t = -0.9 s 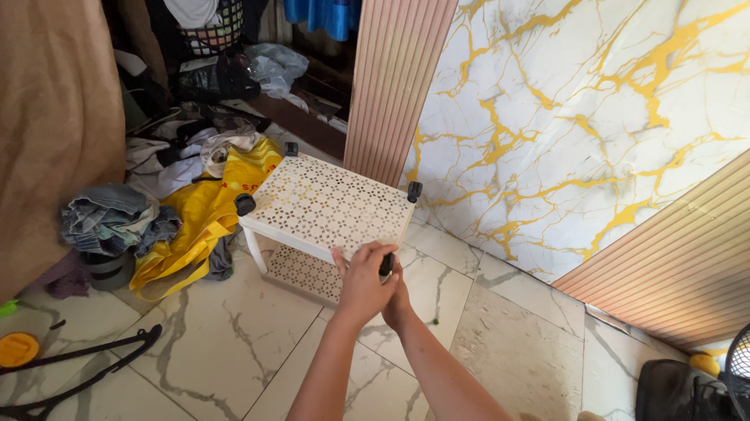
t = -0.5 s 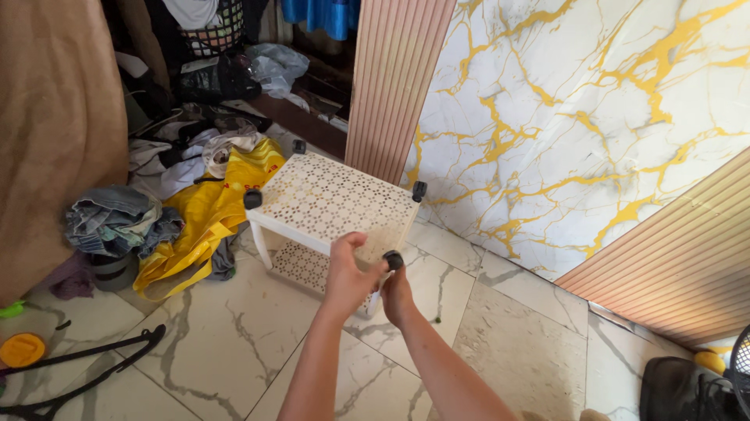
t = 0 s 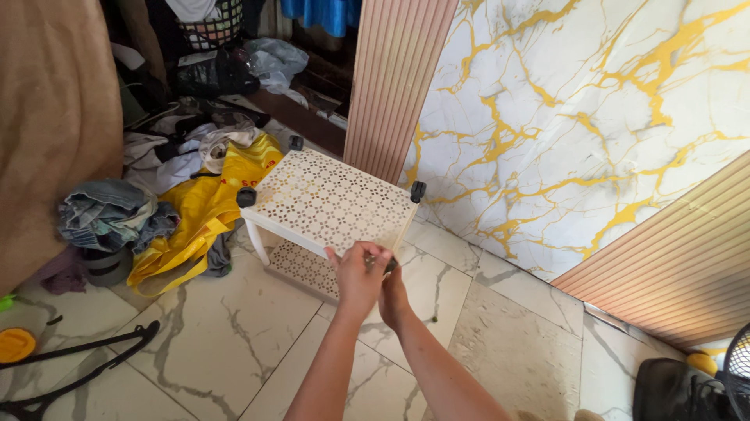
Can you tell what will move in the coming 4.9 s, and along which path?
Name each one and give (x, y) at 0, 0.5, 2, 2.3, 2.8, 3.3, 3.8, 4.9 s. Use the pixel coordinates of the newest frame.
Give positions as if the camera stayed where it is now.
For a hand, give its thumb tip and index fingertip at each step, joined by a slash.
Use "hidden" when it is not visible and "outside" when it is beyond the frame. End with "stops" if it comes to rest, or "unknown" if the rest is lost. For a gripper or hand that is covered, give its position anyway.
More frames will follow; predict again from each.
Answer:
white plastic shelf cart with black wheels: (328, 218) (335, 216) (379, 218) (387, 217) stops
left hand: (391, 258)/(381, 254) (400, 284)/(387, 241) (338, 246)/(327, 229) (352, 250)/(339, 226) (357, 243)/(342, 246) (365, 257)/(344, 229) (365, 254)/(352, 240) (354, 248)/(348, 230)
right hand: (397, 259)/(375, 252) (401, 257)/(374, 252) (408, 225)/(420, 218) (358, 237)/(366, 213) (359, 246)/(364, 217) (367, 247)/(366, 216) stops

